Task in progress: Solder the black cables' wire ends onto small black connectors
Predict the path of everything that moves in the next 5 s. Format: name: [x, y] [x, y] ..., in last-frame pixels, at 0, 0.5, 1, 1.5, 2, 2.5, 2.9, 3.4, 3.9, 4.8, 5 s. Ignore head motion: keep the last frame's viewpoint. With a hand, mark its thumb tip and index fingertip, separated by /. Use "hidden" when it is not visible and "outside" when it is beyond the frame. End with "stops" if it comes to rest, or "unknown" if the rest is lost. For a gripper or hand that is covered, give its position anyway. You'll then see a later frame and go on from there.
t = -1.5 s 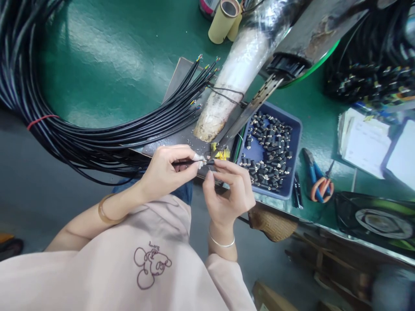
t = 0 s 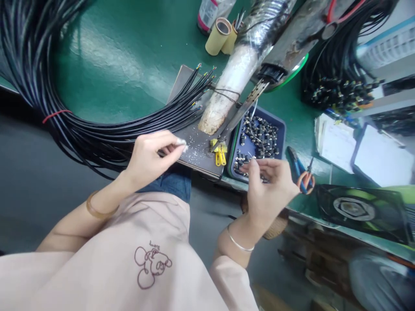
black cable: hidden [183, 166] [171, 155] [192, 161] [192, 162] [191, 165] [191, 166] [188, 163] [188, 162] [193, 154] [194, 152]
small black connector: hidden hidden [266, 158] [221, 160] [223, 162] [220, 162] [226, 166] [222, 168] [226, 168] [214, 152] [216, 151]
thin silver solder wire: [253, 117] [256, 113] [264, 119] [239, 141] [241, 143] [240, 142] [243, 145] [241, 143] [240, 143] [238, 140] [238, 140]
left hand: [183, 145]/[183, 150] [184, 169]/[185, 168] [183, 157]/[187, 153] [203, 168]/[199, 169] [207, 169]/[202, 168] [215, 171]/[198, 177] [210, 176]/[203, 175] [211, 171]/[200, 168] [209, 167]/[198, 168] [209, 153]/[203, 158] [210, 151]/[205, 157]
right hand: [251, 158]/[254, 163] [243, 147]/[246, 149] [265, 156]/[267, 161] [219, 166]/[223, 168] [220, 169]/[222, 170] [217, 168]/[217, 169] [225, 171]/[226, 173] [220, 173]/[224, 175] [224, 171]/[226, 174] [210, 162]/[210, 168] [210, 161]/[211, 166]

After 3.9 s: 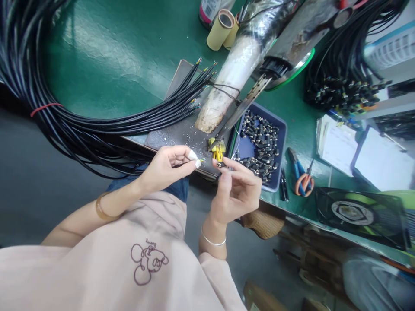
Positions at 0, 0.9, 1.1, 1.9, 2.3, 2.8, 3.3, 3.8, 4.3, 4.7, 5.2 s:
black cable: [183, 162] [188, 153] [189, 152] [190, 151] [188, 154] [189, 153] [189, 152] [188, 153] [189, 154] [187, 158] [184, 160]
small black connector: [222, 168] [211, 152] [212, 151] [213, 151] [210, 153] [212, 152] [212, 151] [210, 152] [211, 153] [210, 156] [205, 158]
left hand: [205, 167]/[194, 168] [205, 153]/[199, 158] [207, 151]/[201, 157] [207, 152]/[202, 157] [204, 153]/[198, 159] [207, 153]/[201, 159] [209, 153]/[202, 158] [208, 153]/[198, 160] [204, 153]/[198, 161] [205, 156]/[198, 161] [201, 161]/[195, 167]
right hand: [220, 171]/[222, 175] [206, 162]/[206, 168] [206, 160]/[207, 166] [207, 158]/[207, 161] [205, 161]/[206, 166] [207, 158]/[206, 161] [207, 158]/[207, 161] [207, 156]/[206, 161] [207, 158]/[206, 162] [207, 161]/[209, 165] [207, 162]/[209, 168]

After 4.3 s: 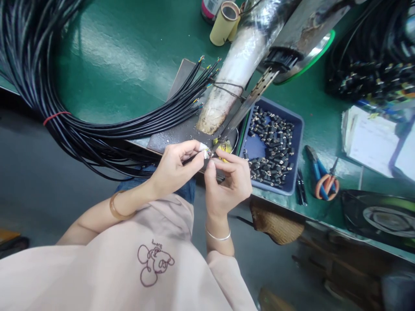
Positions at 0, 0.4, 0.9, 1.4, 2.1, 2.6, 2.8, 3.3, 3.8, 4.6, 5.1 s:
black cable: [191, 156] [189, 161] [186, 163] [185, 161] [188, 158] [190, 156] [188, 160] [188, 164] [185, 172] [184, 164] [188, 158]
small black connector: [214, 155] [213, 158] [208, 161] [205, 159] [211, 154] [214, 153] [210, 156] [214, 165] [209, 176] [210, 165] [213, 162]
thin silver solder wire: [237, 139] [239, 140] [240, 142] [236, 141] [238, 138] [239, 137] [239, 138] [245, 150] [240, 151] [240, 147] [241, 155]
left hand: [207, 155]/[201, 163] [207, 159]/[201, 164] [203, 164]/[197, 169] [202, 159]/[196, 163] [206, 156]/[199, 161] [206, 154]/[201, 160] [204, 158]/[197, 163] [219, 172]/[200, 172] [212, 185]/[200, 184] [200, 168]/[197, 174] [201, 164]/[199, 169]
right hand: [210, 160]/[209, 165] [211, 164]/[212, 167] [211, 164]/[213, 170] [205, 164]/[205, 169] [211, 160]/[209, 165] [210, 162]/[209, 166] [207, 164]/[206, 171] [214, 174]/[215, 180] [208, 180]/[208, 188] [210, 169]/[209, 174] [239, 175]/[241, 174]

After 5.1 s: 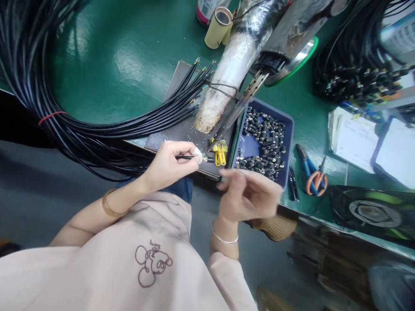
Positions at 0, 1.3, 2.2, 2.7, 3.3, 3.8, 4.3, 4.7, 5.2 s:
black cable: [185, 156] [186, 154] [189, 148] [188, 153] [181, 164] [179, 166] [179, 167] [180, 170] [178, 163]
small black connector: [210, 160] [209, 156] [212, 151] [212, 155] [209, 167] [207, 168] [204, 169] [207, 173] [206, 166]
thin silver solder wire: [236, 153] [237, 142] [237, 136] [233, 136] [234, 145] [234, 147] [232, 146] [237, 149] [239, 151]
left hand: [199, 162]/[196, 167] [202, 162]/[197, 165] [207, 153]/[204, 158] [202, 158]/[199, 164] [210, 172]/[196, 171] [200, 171]/[192, 170] [196, 169]/[189, 174] [197, 176]/[195, 179] [197, 167]/[193, 172]
right hand: [235, 171]/[237, 171] [208, 161]/[208, 167] [209, 158]/[210, 165] [217, 163]/[218, 165] [209, 167]/[205, 165] [206, 173]/[201, 162] [204, 172]/[197, 162] [210, 169]/[201, 165] [208, 172]/[202, 163]

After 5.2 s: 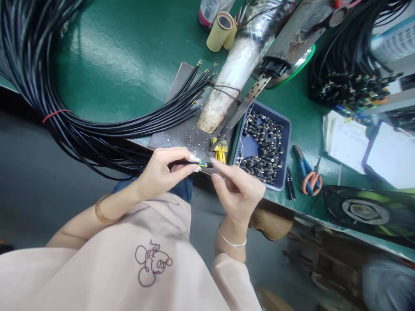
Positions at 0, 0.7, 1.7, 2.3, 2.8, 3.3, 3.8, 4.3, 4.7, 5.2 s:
black cable: [182, 162] [185, 164] [191, 151] [192, 150] [192, 160] [185, 162] [185, 159] [189, 153] stops
small black connector: [209, 165] [212, 165] [216, 150] [215, 151] [216, 161] [214, 163] [212, 160] [215, 152] [216, 151] [213, 153]
thin silver solder wire: [241, 150] [237, 145] [238, 137] [239, 133] [241, 139] [236, 137] [240, 147] [237, 136] stops
left hand: [200, 166]/[197, 171] [201, 165]/[198, 172] [205, 153]/[200, 159] [207, 153]/[199, 158] [204, 163]/[201, 169] [204, 166]/[202, 169] [202, 161]/[203, 166] [205, 153]/[204, 158] stops
right hand: [211, 171]/[205, 163] [211, 167]/[207, 161] [213, 156]/[214, 159] [211, 162]/[212, 169] [224, 158]/[221, 164] [214, 162]/[210, 163] [236, 169]/[234, 160] [213, 159]/[213, 162] [213, 155]/[213, 158] [210, 161]/[212, 167]

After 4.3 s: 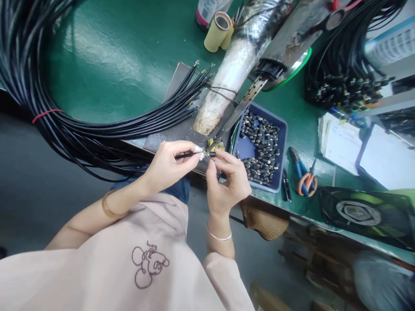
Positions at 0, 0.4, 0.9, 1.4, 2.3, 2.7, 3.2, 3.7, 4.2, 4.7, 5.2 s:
black cable: [185, 155] [184, 153] [182, 155] [181, 158] [183, 165] [181, 167] [181, 161] [185, 152] [187, 149] [188, 152] [187, 169]
small black connector: [211, 155] [212, 153] [209, 155] [208, 157] [202, 165] [203, 174] [209, 165] [209, 154] [210, 152] [211, 155] [214, 172]
thin silver solder wire: [233, 138] [232, 138] [232, 137] [230, 139] [229, 147] [230, 153] [231, 149] [232, 141] [233, 139] [234, 139] [240, 147]
left hand: [201, 156]/[200, 160] [201, 154]/[202, 159] [200, 155]/[201, 160] [197, 159]/[197, 164] [193, 164]/[188, 176] [202, 175]/[195, 175] [206, 169]/[192, 169] [212, 161]/[193, 162] [213, 158]/[200, 159] [213, 162]/[196, 163] [202, 172]/[199, 181]
right hand: [209, 161]/[209, 165] [209, 157]/[209, 161] [206, 163]/[208, 169] [211, 161]/[212, 165] [202, 168]/[200, 164] [203, 174]/[202, 178] [216, 170]/[217, 172] [208, 160]/[207, 167] [209, 159]/[207, 165] [209, 162]/[209, 169] [221, 169]/[215, 176]

